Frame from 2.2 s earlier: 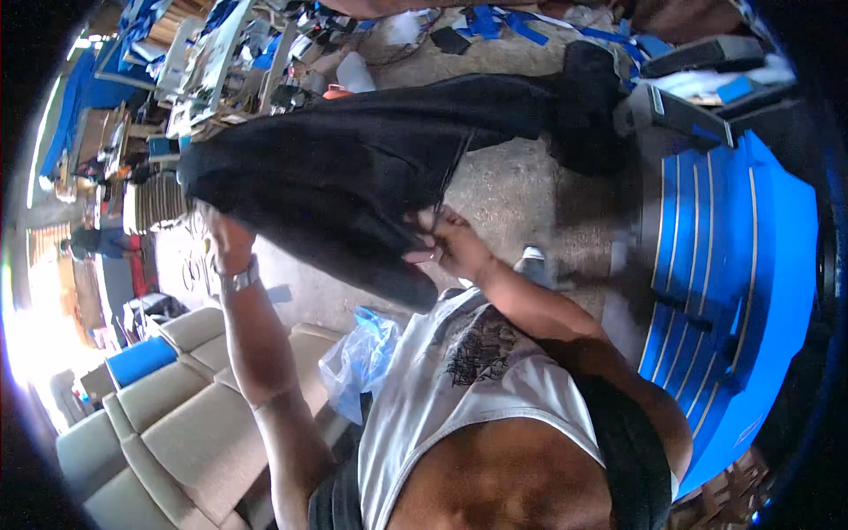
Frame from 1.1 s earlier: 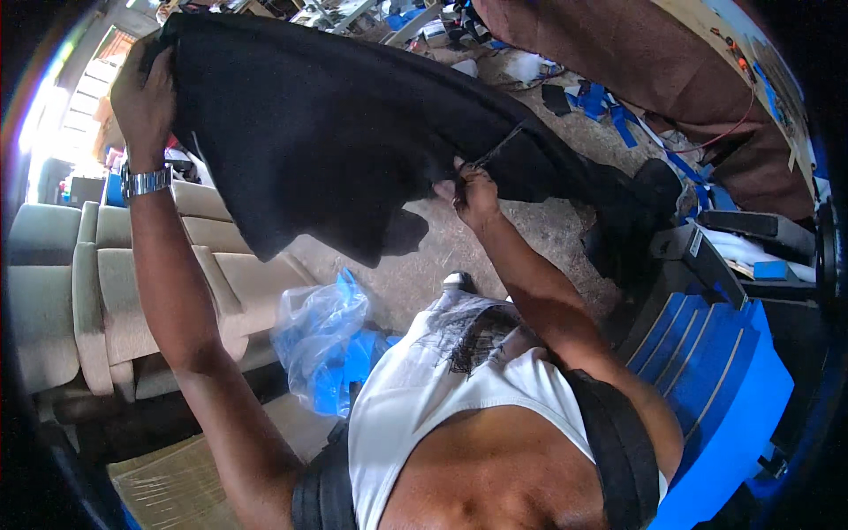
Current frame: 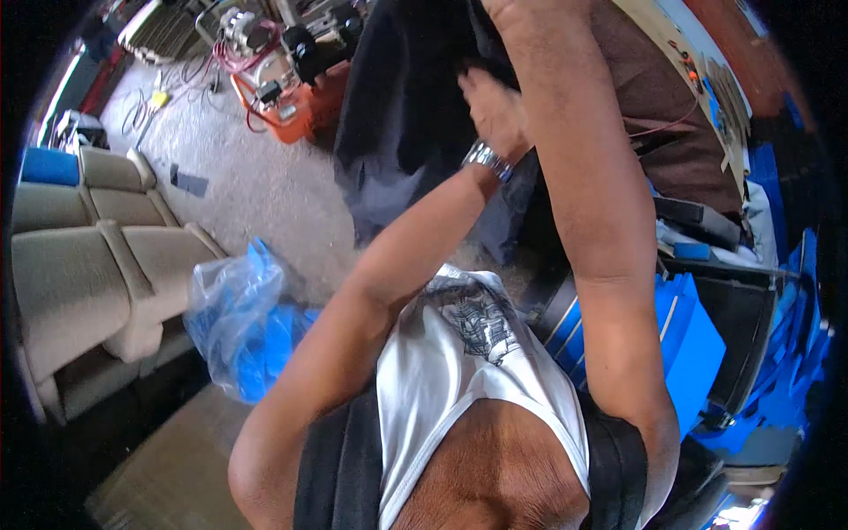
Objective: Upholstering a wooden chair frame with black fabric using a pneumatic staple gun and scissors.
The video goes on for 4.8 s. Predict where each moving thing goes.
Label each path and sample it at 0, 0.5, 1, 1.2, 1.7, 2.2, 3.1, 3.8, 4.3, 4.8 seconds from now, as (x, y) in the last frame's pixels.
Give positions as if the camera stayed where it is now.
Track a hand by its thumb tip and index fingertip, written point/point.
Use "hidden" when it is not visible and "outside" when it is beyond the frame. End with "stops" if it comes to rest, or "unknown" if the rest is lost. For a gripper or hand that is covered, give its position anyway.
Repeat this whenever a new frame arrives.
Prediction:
black fabric piece: (417, 113) (489, 113) (385, 131) (366, 155) (404, 158) (465, 118) (483, 157) (502, 180) (505, 164) (539, 134)
black-handled scissors: hidden hidden hidden (747, 55) (716, 19) (738, 58) (565, 218) (514, 236) (734, 323) (719, 320)
left hand: (542, 91)/(488, 59) (380, 84)/(372, 70) (121, 202)/(117, 182) (112, 205)/(110, 191) (221, 124)/(152, 86) (314, 49)/(315, 34) (430, 205)/(435, 189) (440, 235)/(453, 223) (428, 167)/(421, 162) (507, 90)/(492, 96)

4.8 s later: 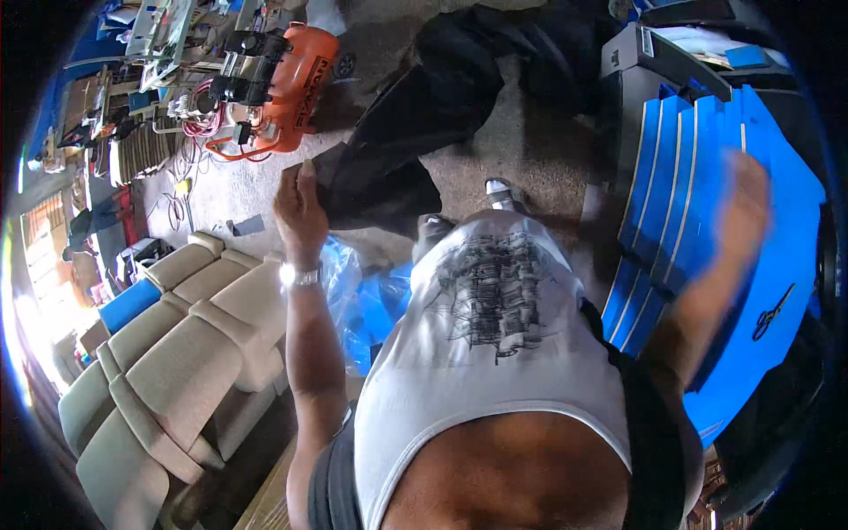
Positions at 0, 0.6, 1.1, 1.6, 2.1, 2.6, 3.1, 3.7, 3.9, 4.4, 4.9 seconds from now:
black fabric piece: (398, 143) (343, 180) (350, 170) (361, 164) (341, 244) (367, 203) (349, 211) (325, 224) (330, 201) (244, 282) (217, 329)
large black fabric remnant: hidden hidden hidden hidden hidden hidden hidden hidden hidden (583, 40) (566, 70)
left hand: (307, 166)/(312, 169) (266, 174)/(280, 177) (313, 153)/(318, 165) (317, 177)/(312, 166) (261, 377)/(263, 370) (393, 241)/(398, 238) (344, 217)/(330, 216) (315, 256)/(291, 241) (304, 266)/(283, 262) (206, 417)/(205, 422) (228, 221)/(223, 243)
right hand: (725, 174)/(728, 156) (355, 140)/(352, 127) (352, 150)/(349, 123) (347, 110)/(348, 103) unknown

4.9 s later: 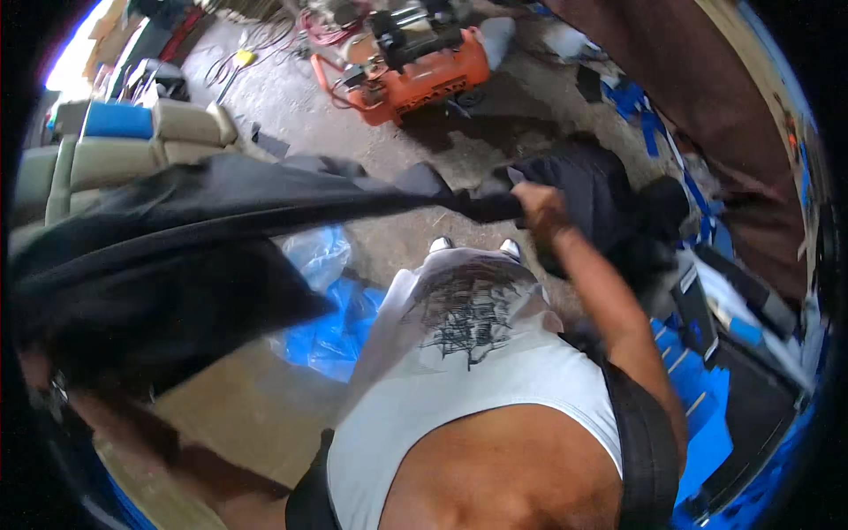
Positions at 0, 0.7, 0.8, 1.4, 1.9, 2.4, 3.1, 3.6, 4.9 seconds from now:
black fabric piece: (199, 252) (284, 226) (297, 227) (362, 236) (286, 238) (188, 165) (158, 117) (159, 97) (188, 106)
large black fabric remnant: (590, 205) (561, 155) (561, 155) (561, 155) (561, 155) (561, 155) hidden hidden hidden
black-handled scissors: (654, 451) (654, 451) (726, 375) hidden hidden (151, 105) (105, 91) (126, 63) (168, 117)
yellow broom with blue handle: (242, 61) (242, 61) (242, 61) (242, 61) (242, 61) (242, 61) (242, 61) (242, 61) (203, 95)
left hand: (270, 158)/(248, 173) (445, 113)/(439, 113) (408, 129)/(402, 131) (296, 268)/(291, 274) (261, 216)/(266, 215) (202, 129)/(206, 125) (146, 143)/(146, 137) (149, 119)/(149, 121) (188, 109)/(189, 110)
right hand: (520, 205)/(513, 196) (664, 295)/(679, 300) (699, 376)/(708, 377) (695, 352)/(700, 345) (548, 167)/(545, 171) (211, 121)/(211, 121) (170, 90)/(179, 86) (168, 78)/(176, 75) (164, 116)/(168, 115)

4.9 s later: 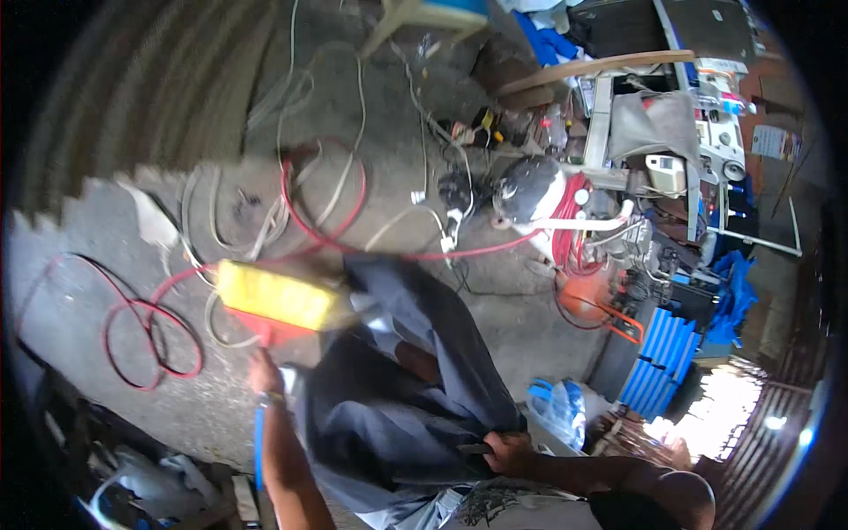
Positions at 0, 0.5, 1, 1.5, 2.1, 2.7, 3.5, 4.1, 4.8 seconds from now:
black fabric piece: (404, 391) (455, 397) outside hidden hidden (117, 468) (118, 496) hidden hidden
black-handled scissors: (474, 449) (473, 518) hidden hidden hidden hidden hidden hidden hidden
right hand: (482, 457)/(488, 447) (459, 434)/(464, 422) outside unknown

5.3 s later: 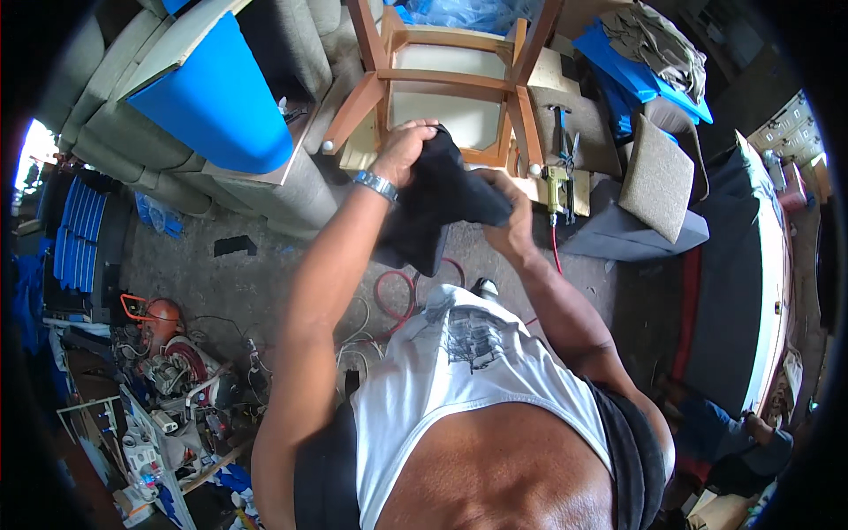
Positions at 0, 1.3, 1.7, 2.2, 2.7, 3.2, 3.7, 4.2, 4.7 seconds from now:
black fabric piece: (437, 199) (443, 137) (412, 142) (425, 210) (503, 116) (476, 162) stops
left hand: (429, 124)/(438, 120) (427, 131)/(434, 125) (405, 140)/(395, 141) (430, 173)/(430, 173) (626, 108)/(634, 78) (415, 165)/(409, 168) (384, 221)/(380, 224) (438, 234)/(439, 233) (434, 196)/(435, 193)
right hand: (474, 202)/(470, 180) (464, 198)/(473, 172) (434, 220)/(437, 196) (469, 261)/(474, 248) (502, 254)/(502, 247) (462, 182)/(459, 164) (409, 214)/(409, 205) (421, 220)/(425, 213) (424, 228)/(432, 217)

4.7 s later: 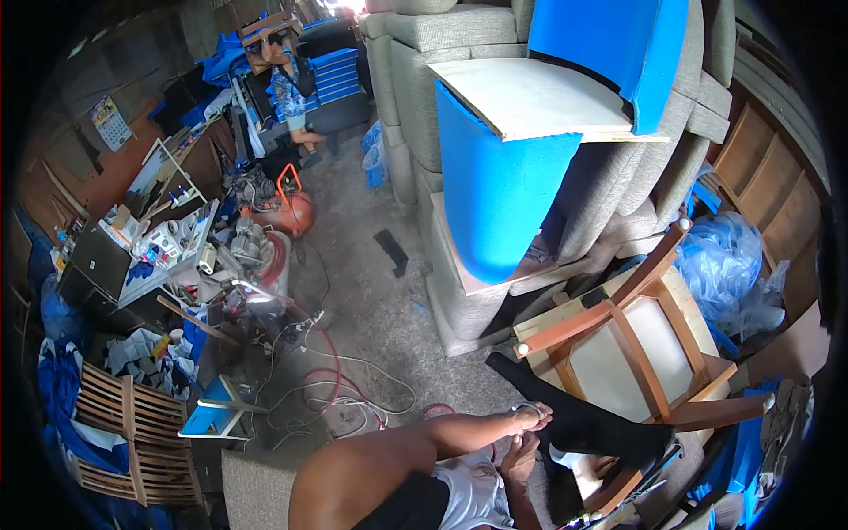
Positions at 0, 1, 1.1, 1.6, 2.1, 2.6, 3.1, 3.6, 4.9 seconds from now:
left hand: (544, 412)/(547, 410) (507, 467)/(509, 463) (515, 460)/(517, 456) (637, 511)/(677, 497) (720, 460)/(726, 484) outside unknown
right hand: (514, 437)/(526, 433) (511, 452)/(514, 454) (533, 447)/(526, 453) (617, 508)/(646, 502) (708, 465)/(745, 451) unknown

